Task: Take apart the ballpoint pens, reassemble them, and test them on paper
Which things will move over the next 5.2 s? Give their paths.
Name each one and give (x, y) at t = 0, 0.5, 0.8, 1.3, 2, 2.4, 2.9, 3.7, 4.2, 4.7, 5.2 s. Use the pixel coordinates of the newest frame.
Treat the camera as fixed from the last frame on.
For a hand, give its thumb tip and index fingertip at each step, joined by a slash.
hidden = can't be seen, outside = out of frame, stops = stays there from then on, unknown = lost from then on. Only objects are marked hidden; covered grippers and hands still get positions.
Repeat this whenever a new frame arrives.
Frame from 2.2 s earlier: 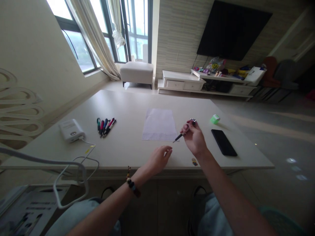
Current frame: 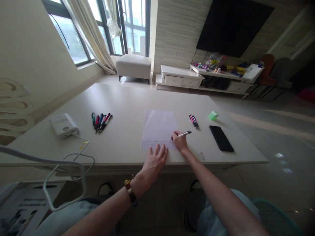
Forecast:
white pen with black grip: (182, 135) (179, 135) (183, 130) (194, 122) (188, 119) stops
white pen barrel with black clicker: hidden hidden hidden hidden hidden hidden hidden (125, 121) (170, 127) (162, 140) (159, 146)
black pen grip section: hidden hidden hidden hidden hidden hidden hidden (121, 129) (166, 142) (166, 145) (167, 148)
white sheet of paper: (160, 129) (160, 130) (159, 127) (157, 118) stops
left hand: (158, 162)/(168, 150) (159, 162)/(168, 150) (169, 162)/(166, 146) (165, 143)/(163, 134) (165, 147)/(164, 136) (134, 129)/(133, 129) (106, 127)/(103, 127) (123, 125)/(121, 129) (168, 138)/(164, 146) (160, 141)/(162, 141) (155, 147)/(157, 152)
right hand: (173, 135)/(171, 138) (172, 136)/(171, 140) (178, 130)/(178, 126) (193, 126)/(193, 118) (189, 121)/(190, 117) (189, 120)/(190, 119) (186, 123)/(184, 122) (171, 136)/(168, 138) (167, 134)/(163, 137) (167, 138)/(162, 148) (162, 149)/(163, 154)

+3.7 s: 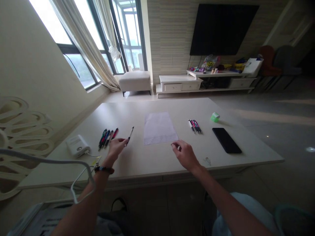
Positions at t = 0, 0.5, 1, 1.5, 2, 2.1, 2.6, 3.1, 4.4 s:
white pen barrel with black clicker: (130, 135) (171, 136) (164, 149) (162, 156) (161, 152) (161, 152) (161, 151) (161, 150) (167, 156)
black pen grip section: (127, 143) (168, 151) (169, 154) (170, 157) (167, 153) (166, 152) (167, 151) (167, 151) (179, 134)
left hand: (128, 139)/(128, 143) (169, 147)/(167, 155) (162, 150)/(165, 150) (158, 157)/(161, 162) (158, 153)/(160, 156) (157, 153)/(160, 156) (156, 153)/(159, 155) (156, 154)/(160, 156) (170, 153)/(172, 159)
right hand: (172, 145)/(171, 147) (168, 143)/(165, 146) (168, 147)/(165, 157) (164, 159)/(167, 163) (167, 151)/(168, 156) (167, 152)/(168, 154) (167, 149)/(167, 152) (168, 148)/(168, 152) (180, 134)/(178, 129)

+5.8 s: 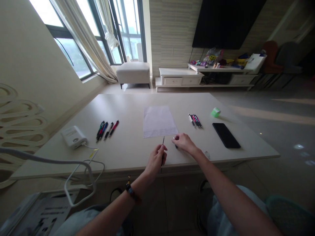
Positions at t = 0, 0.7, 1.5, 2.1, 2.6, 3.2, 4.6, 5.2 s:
white pen barrel with black clicker: (162, 151) (161, 153) (158, 143) (158, 143) (158, 143) (158, 143) (160, 144) (159, 146)
thin pen refill: (163, 141) (169, 135) (166, 144) (166, 144) (166, 144) (166, 144) (170, 131) (163, 141)
left hand: (165, 146)/(166, 152) (165, 145)/(167, 150) (161, 138)/(160, 139) (135, 140)/(134, 148) (124, 150)/(122, 154) (149, 144)/(147, 147) (162, 145)/(161, 143) (164, 145)/(165, 145)
right hand: (174, 141)/(174, 142) (169, 131)/(168, 133) (175, 134)/(175, 135) (200, 141)/(201, 146) (206, 143)/(207, 147) (187, 142)/(188, 146) (165, 136)/(165, 138) (164, 138)/(165, 143)

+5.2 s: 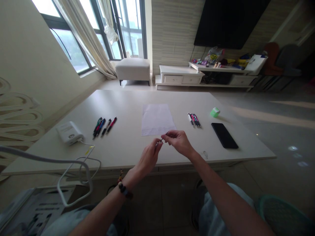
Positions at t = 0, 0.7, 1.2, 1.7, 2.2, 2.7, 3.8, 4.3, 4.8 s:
white pen barrel with black clicker: (157, 145) (157, 143) (149, 140) (147, 141) (157, 145) (156, 145) (156, 146) (156, 146) (153, 146)
black pen grip section: (173, 141) (173, 141) (173, 141) (173, 141) (173, 141) (173, 141) (173, 141) (173, 141) (161, 140)
thin pen refill: (161, 140) (161, 139) (153, 131) (152, 132) (161, 139) (160, 140) (160, 141) (159, 141) (157, 140)
small pen spring: (169, 141) (169, 141) (169, 141) (167, 140) (167, 134) (166, 134) (166, 136) hidden hidden
left hand: (162, 144)/(164, 144) (161, 142)/(163, 141) (153, 138)/(155, 140) (151, 138)/(153, 142) (159, 144)/(160, 149) (159, 145)/(160, 149) (158, 146)/(159, 151) (159, 146)/(161, 151) (155, 145)/(156, 149)
right hand: (162, 136)/(163, 142) (161, 135)/(163, 142) (173, 135)/(172, 133) (168, 141)/(167, 139) (168, 133)/(169, 131) (167, 133)/(168, 132) (166, 136)/(167, 134) (162, 142)/(162, 137) (160, 137)/(166, 142)

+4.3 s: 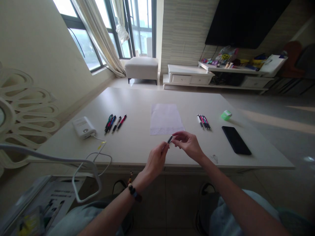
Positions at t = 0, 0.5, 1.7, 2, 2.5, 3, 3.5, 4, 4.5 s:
white pen barrel with black clicker: (166, 146) (163, 145) (166, 143) (175, 144) (178, 141) (177, 144) (175, 145) (174, 145) (173, 139)
black pen grip section: (170, 140) (169, 140) (174, 138) (183, 139) (183, 139) (183, 142) (180, 144) (179, 144) (166, 129)
left hand: (168, 146)/(170, 151) (165, 144)/(165, 148) (169, 144)/(170, 144) (178, 145)/(179, 147) (180, 143)/(179, 143) (179, 146)/(179, 146) (178, 148)/(177, 148) (177, 148)/(176, 148) (170, 131)/(173, 136)
right hand: (172, 142)/(172, 137) (169, 136)/(174, 142) (171, 140)/(172, 143) (178, 141)/(180, 145) (188, 136)/(192, 147) (187, 138)/(191, 148) (184, 140)/(188, 150) (183, 141)/(188, 151) (179, 148)/(176, 137)

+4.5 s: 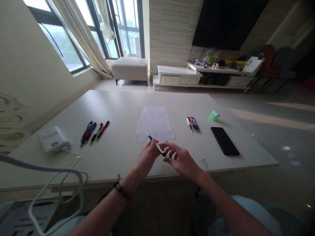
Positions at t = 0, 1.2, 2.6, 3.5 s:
white pen barrel with black clicker: (159, 148) (199, 136) (180, 138) (184, 130)
black pen grip section: (150, 137) (190, 147) (172, 142) (185, 145)
white sheet of paper: (154, 123) (157, 131) (156, 133) (154, 129)
left hand: (156, 138)/(159, 143) (166, 167)/(166, 153) (157, 174)/(167, 156) (168, 173)/(165, 150)
right hand: (165, 158)/(162, 145) (202, 123)/(200, 129) (172, 139)/(170, 143) (181, 134)/(181, 124)

